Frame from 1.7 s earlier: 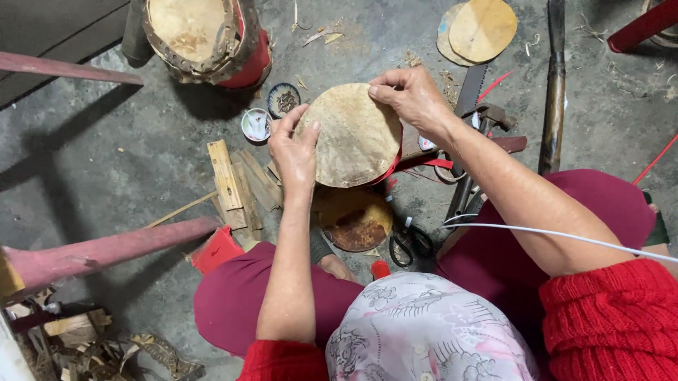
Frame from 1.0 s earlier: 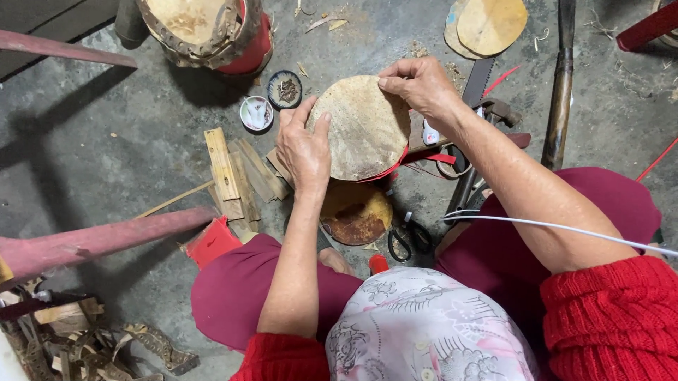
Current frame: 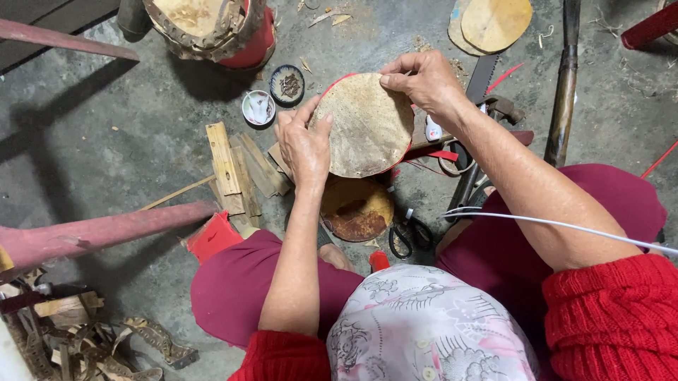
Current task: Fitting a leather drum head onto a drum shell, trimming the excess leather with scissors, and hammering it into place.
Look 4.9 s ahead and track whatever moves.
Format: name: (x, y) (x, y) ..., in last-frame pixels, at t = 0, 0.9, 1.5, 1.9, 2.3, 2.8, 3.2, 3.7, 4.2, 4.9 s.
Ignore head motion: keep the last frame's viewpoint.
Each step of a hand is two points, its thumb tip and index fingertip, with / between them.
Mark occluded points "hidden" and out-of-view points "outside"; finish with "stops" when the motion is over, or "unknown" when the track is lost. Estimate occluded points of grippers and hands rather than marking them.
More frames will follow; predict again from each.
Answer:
claw hammer with dark handle: (487, 131) (487, 131) (487, 131) (487, 131) (487, 131) (484, 143) (491, 143) (477, 109) (418, 134) (412, 124)
left hand: (328, 120)/(318, 99) (400, 137)/(377, 90) (400, 138)/(377, 89) (401, 138)/(378, 90) (401, 139)/(378, 91) (395, 145)/(376, 99) (393, 146)/(373, 105) (394, 145)/(371, 104) (396, 145)/(382, 116) (397, 146)/(392, 110)
right hand: (384, 83)/(382, 78) (384, 80)/(381, 80) (381, 82)/(381, 81) (402, 69)/(394, 76) (490, 78)/(487, 79) (475, 151)/(487, 150) (485, 146)/(495, 146) (478, 98)/(478, 97) (443, 123)/(433, 82) (440, 122)/(430, 83)

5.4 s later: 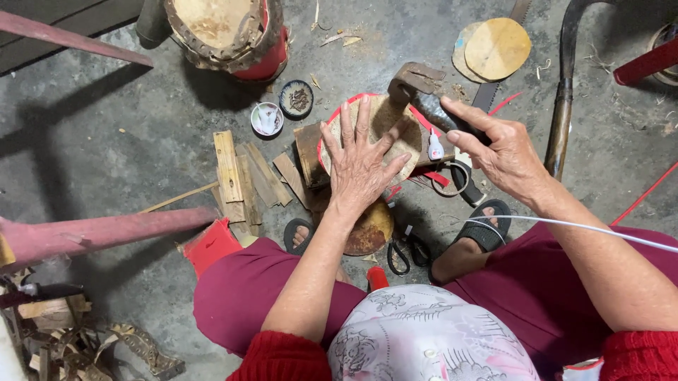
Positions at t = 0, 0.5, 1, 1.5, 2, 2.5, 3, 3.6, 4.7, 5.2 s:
claw hammer with dark handle: (453, 121) (460, 114) (455, 106) (416, 82) (409, 80) (427, 91) (444, 116) stops
left hand: (407, 155)/(404, 121) (409, 156)/(403, 122) (409, 154)/(358, 102) (404, 148)/(350, 100) (407, 148)/(364, 101) (414, 152)/(365, 105) (410, 152)/(368, 106) (415, 155)/(371, 108) (417, 158)/(381, 102) (415, 155)/(377, 111)
right hand: (452, 134)/(444, 100) (455, 128)/(450, 95) (429, 129)/(445, 111) (401, 106)/(416, 86) (394, 100)/(410, 76) (435, 101)/(436, 51) (447, 135)/(434, 96) (443, 134)/(431, 95) (446, 137)/(435, 98) (443, 138)/(430, 101)

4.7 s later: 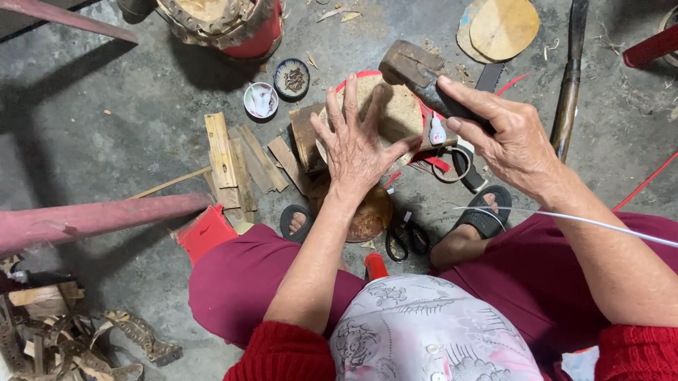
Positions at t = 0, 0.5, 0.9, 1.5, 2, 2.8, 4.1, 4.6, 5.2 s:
round pale leather drum head: (371, 124) (371, 125) (371, 127) (372, 155) (360, 156) (379, 148) (380, 134) (375, 130) (374, 136)
claw hammer with dark handle: (458, 106) (452, 108) (480, 95) (470, 146) (488, 148) (488, 148) (488, 148) (488, 148) (474, 147)
left hand: (420, 148)/(384, 88) (419, 145)/(380, 98) (417, 148)/(371, 89) (334, 123)/(336, 118) (320, 119)/(326, 120) (359, 103)/(357, 104) (354, 106)/(346, 88) (359, 111)/(343, 81) (359, 115)/(343, 87)
right hand: (454, 127)/(444, 85) (450, 128)/(438, 88) (467, 101)/(474, 63) (460, 145)/(472, 125) (401, 113)/(399, 90) (406, 103)/(400, 98) (404, 91)/(404, 93) (460, 96)/(454, 103) (472, 181)/(484, 174)

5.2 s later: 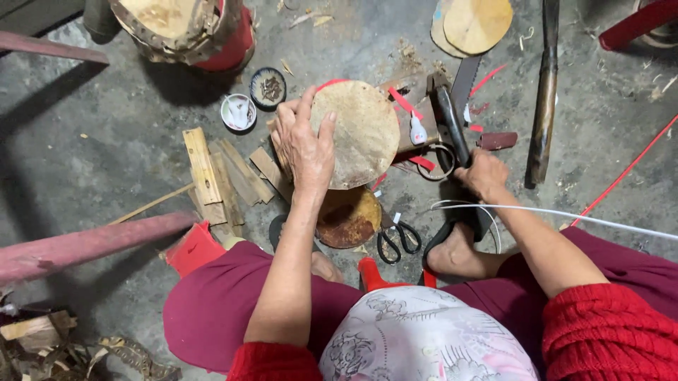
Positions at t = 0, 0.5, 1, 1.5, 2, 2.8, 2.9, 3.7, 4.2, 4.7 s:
round pale leather drum head: (351, 134) (348, 136) (355, 139) (493, 29) (310, 115) (334, 123) (335, 125) (318, 124) (322, 126) (328, 128)
left hand: (334, 114)/(315, 87) (330, 117)/(314, 91) (338, 122)/(327, 96) (300, 134)/(294, 108) (270, 125)/(262, 102) (302, 137)/(295, 129) (306, 142)/(297, 134) (283, 140)/(262, 121) (286, 137)/(265, 120) (292, 141)/(278, 130)
right hand: (460, 172)/(472, 165) (412, 87)/(408, 78) (372, 98)/(370, 89) outside (353, 63)/(346, 58) (357, 81)/(357, 71) (355, 83)/(354, 72) (344, 78)/(349, 78) (353, 85)/(355, 85) (351, 85)/(354, 81)

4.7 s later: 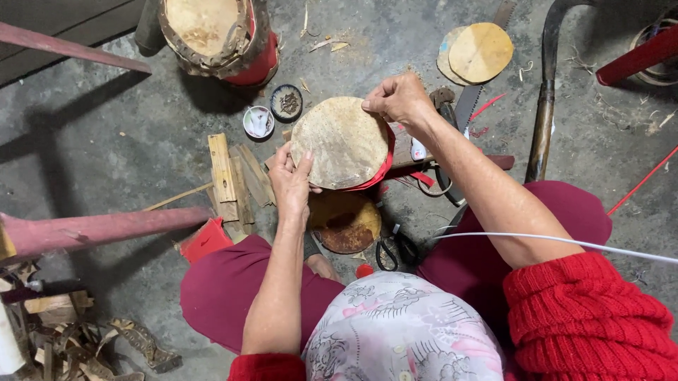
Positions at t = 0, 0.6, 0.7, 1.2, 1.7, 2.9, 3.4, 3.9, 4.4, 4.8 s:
left hand: (306, 151)/(295, 141) (312, 156)/(300, 148) (313, 160)/(301, 150) (318, 160)/(298, 141) (339, 147)/(313, 115) (383, 142)/(351, 101) (383, 138)/(338, 99) (383, 140)/(342, 101) (381, 142)/(364, 105) (379, 142)/(381, 113)

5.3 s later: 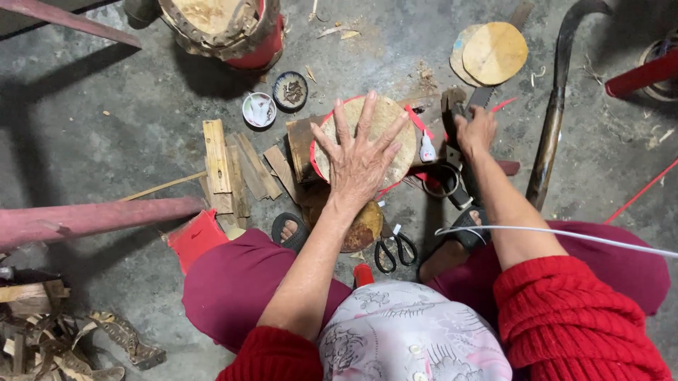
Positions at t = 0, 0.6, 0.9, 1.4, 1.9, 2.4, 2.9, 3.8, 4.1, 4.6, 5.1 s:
claw hammer with dark handle: (464, 138) (467, 131) (480, 88) (459, 124) (458, 127) (454, 126) (463, 124) (455, 125) (472, 118) (457, 126) (476, 112)
left hand: (398, 144)/(406, 117) (397, 146)/(404, 118) (399, 145)/(406, 117) (398, 144)/(394, 131) (400, 146)/(396, 132) (398, 146)/(399, 126) (402, 144)/(402, 123) (401, 143)/(402, 122) (402, 143)/(404, 117) (401, 143)/(400, 124) (405, 146)/(395, 107)
right hand: (457, 117)/(470, 109) (460, 133)/(473, 132) (472, 94)/(480, 79) (443, 137)/(446, 100) (448, 135)/(447, 99) (445, 135)/(445, 97) (449, 132)/(453, 92) (448, 136)/(451, 101) (456, 130)/(464, 91) (448, 137)/(450, 103) (464, 125)/(472, 88)

